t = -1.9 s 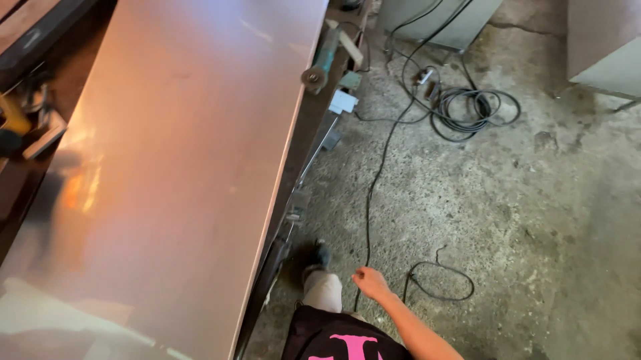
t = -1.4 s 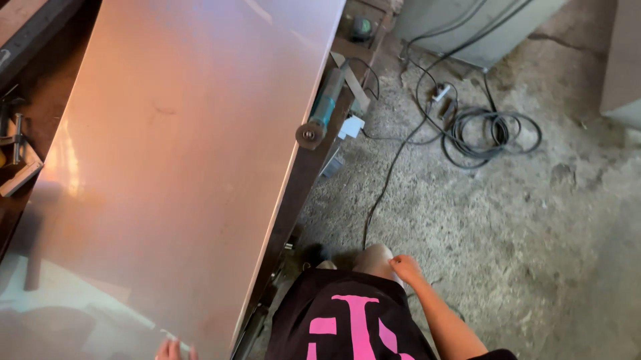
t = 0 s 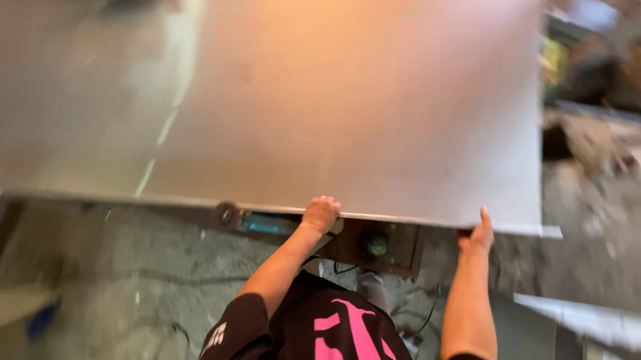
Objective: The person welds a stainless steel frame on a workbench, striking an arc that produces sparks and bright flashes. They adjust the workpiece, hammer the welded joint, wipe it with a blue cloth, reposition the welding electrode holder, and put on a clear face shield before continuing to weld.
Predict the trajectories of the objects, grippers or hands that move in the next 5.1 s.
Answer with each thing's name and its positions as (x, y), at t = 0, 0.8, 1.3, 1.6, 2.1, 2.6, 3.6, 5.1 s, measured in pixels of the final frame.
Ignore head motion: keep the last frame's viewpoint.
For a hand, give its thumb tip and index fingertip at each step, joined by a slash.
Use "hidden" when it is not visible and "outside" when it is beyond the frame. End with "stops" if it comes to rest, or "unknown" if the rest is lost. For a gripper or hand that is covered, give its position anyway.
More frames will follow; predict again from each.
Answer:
large stainless steel sheet: (290, 105) (315, 94) (309, 123) (617, 151) stops
teal angle grinder: (255, 221) (255, 221) (255, 221) (268, 223) (270, 210) hidden hidden hidden
green and black tape measure: (375, 244) (375, 244) (375, 244) (378, 242) (382, 227) (386, 236) stops
left hand: (335, 207)/(334, 208) (334, 175)/(336, 175) (342, 174)/(342, 165) (297, 243)/(308, 212) (279, 229)/(296, 205) unknown
right hand: (484, 206)/(474, 199) (481, 157)/(474, 150) (445, 198)/(451, 194) (377, 258)/(384, 229) (379, 244)/(395, 221) (483, 342)/(492, 340) outside outside

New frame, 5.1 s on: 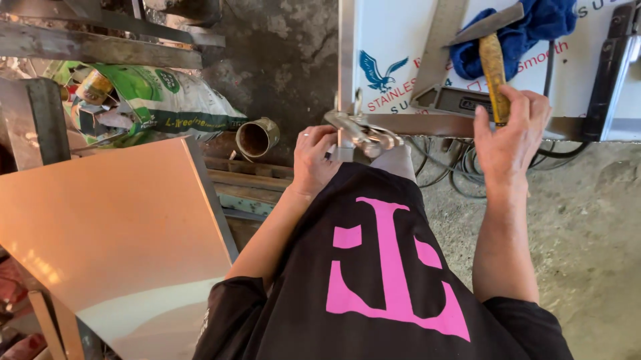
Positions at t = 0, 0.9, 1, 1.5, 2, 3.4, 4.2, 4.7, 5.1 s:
yellow-handled hammer: (495, 75) (491, 64) (496, 76) (542, 54) hidden (605, 48) stops
blue cloth: (511, 35) (511, 35) (511, 35) (511, 35) (511, 35) (405, 165) (374, 121) (383, 96) (392, 98)
left hand: (343, 147)/(339, 137) (327, 147)/(325, 139) (328, 146)/(327, 140) (360, 146)/(341, 143) (352, 144)/(334, 141) (390, 185)/(391, 189) (355, 144)/(364, 144) (373, 143)/(364, 139) (377, 150)/(367, 142)
right hand: (481, 117)/(502, 95) (500, 63)/(527, 44) (485, 70)/(508, 63) (525, 30)/(549, 3) unknown

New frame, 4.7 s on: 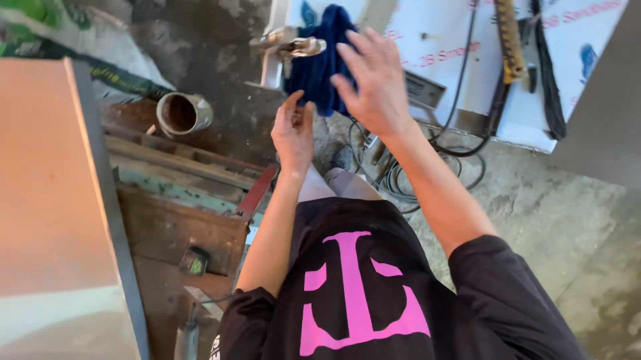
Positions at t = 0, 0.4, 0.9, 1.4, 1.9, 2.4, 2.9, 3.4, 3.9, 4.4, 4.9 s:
black welding electrode holder: (506, 95) (518, 79) (486, 177) (360, 179) (331, 173) (331, 168) (328, 169) (329, 167) (330, 167) (328, 166) (333, 169)
left hand: (304, 103)/(297, 97) (308, 110)/(299, 99) (296, 92)/(273, 94) (292, 93)/(271, 90) (288, 111)/(276, 102) (314, 187)/(316, 178) (312, 184)/(314, 173) (313, 182)/(314, 173) (314, 182)/(315, 172) (313, 183)/(314, 175) (316, 187)/(318, 177)
right hand: (347, 79)/(356, 45) (491, 109)/(517, 96) (464, 177)/(481, 180) (353, 196)/(352, 196) (322, 192)/(327, 193) (318, 185)/(324, 189) (314, 183)/(320, 183) stops

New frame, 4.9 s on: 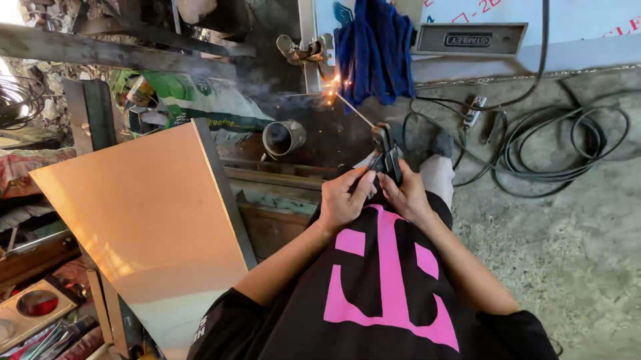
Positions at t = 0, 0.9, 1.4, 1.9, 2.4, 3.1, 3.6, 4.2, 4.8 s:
blue cloth: (374, 54) (374, 54) (374, 54) (372, 56) (362, 57) (347, 79) (349, 74) (349, 75) (362, 53)
black welding electrode holder: (387, 155) outside outside stops
left hand: (371, 177)/(373, 167) (366, 139)/(359, 121) (344, 129)/(339, 121) (346, 105)/(342, 106) (328, 97)/(327, 99) (321, 109)/(322, 105) (321, 106)/(323, 105) (321, 110)/(324, 108) (332, 122)/(329, 122)
right hand: (381, 174)/(383, 171) outside outside outside outside (329, 104)/(326, 97) (326, 104)/(325, 100) (340, 101)/(337, 91) outside

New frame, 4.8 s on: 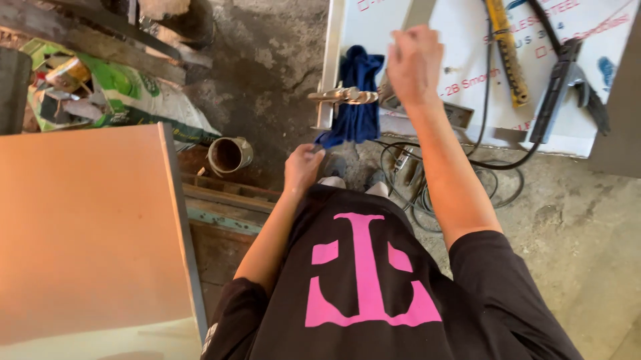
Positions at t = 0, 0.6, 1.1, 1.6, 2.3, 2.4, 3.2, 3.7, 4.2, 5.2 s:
yellow-handled hammer: (506, 48) (523, 41) (419, 179) (403, 164) (398, 160) (399, 165) (404, 159) (402, 164) (411, 167) (493, 77)
blue cloth: (355, 100) (357, 100) (359, 100) (359, 100) (359, 100) (359, 100) (363, 102) (367, 100) stops
left hand: (321, 153)/(314, 152) (320, 147)/(314, 144) (324, 133)/(313, 112) (320, 133)/(314, 119) (316, 133)/(313, 127) (317, 132)/(314, 127) (350, 152)/(352, 146) (329, 160)/(332, 158) (326, 160)/(327, 156) (343, 137)/(341, 138)
right hand: (397, 50)/(400, 35) (503, 46)/(521, 34) (398, 183)/(409, 172) (388, 169)/(398, 158) (390, 167)/(402, 157) (390, 171)/(400, 160) (391, 169)/(402, 157) (387, 172)/(398, 162) (400, 175)/(412, 165) (485, 85)/(503, 76)

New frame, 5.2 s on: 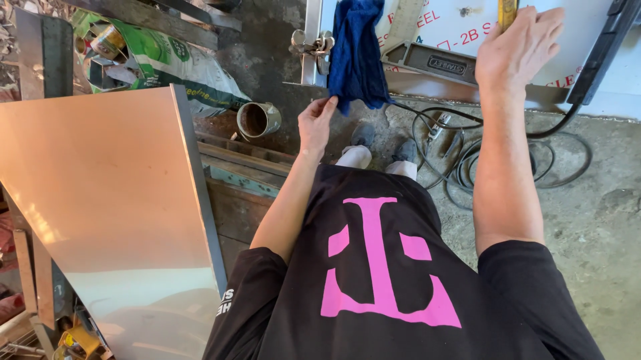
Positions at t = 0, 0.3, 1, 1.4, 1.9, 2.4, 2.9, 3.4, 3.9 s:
yellow-handled hammer: (508, 20) (506, 65) stops
blue cloth: (357, 55) (351, 58) (355, 79) (357, 72) (366, 58) (371, 61) stops
black welding electrode holder: (603, 52) (603, 52) (603, 52) (603, 52) (603, 52) (612, 47) (449, 147) (361, 151) (360, 150)
left hand: (333, 99)/(334, 100) (341, 105)/(339, 107) (335, 105)/(336, 101) (331, 103)/(332, 104) (326, 98)/(327, 98) (320, 101)/(313, 105) (335, 111)/(328, 117) (347, 163)/(351, 162) (346, 161)/(349, 164)
right hand: (498, 32)/(521, 18) (371, 60)/(363, 35) (356, 51)/(348, 29) (363, 27)/(365, 18) (348, 69)/(342, 50) (583, 65)/(627, 55) (427, 160)/(440, 155) (359, 163)/(365, 157) (358, 163)/(362, 156)

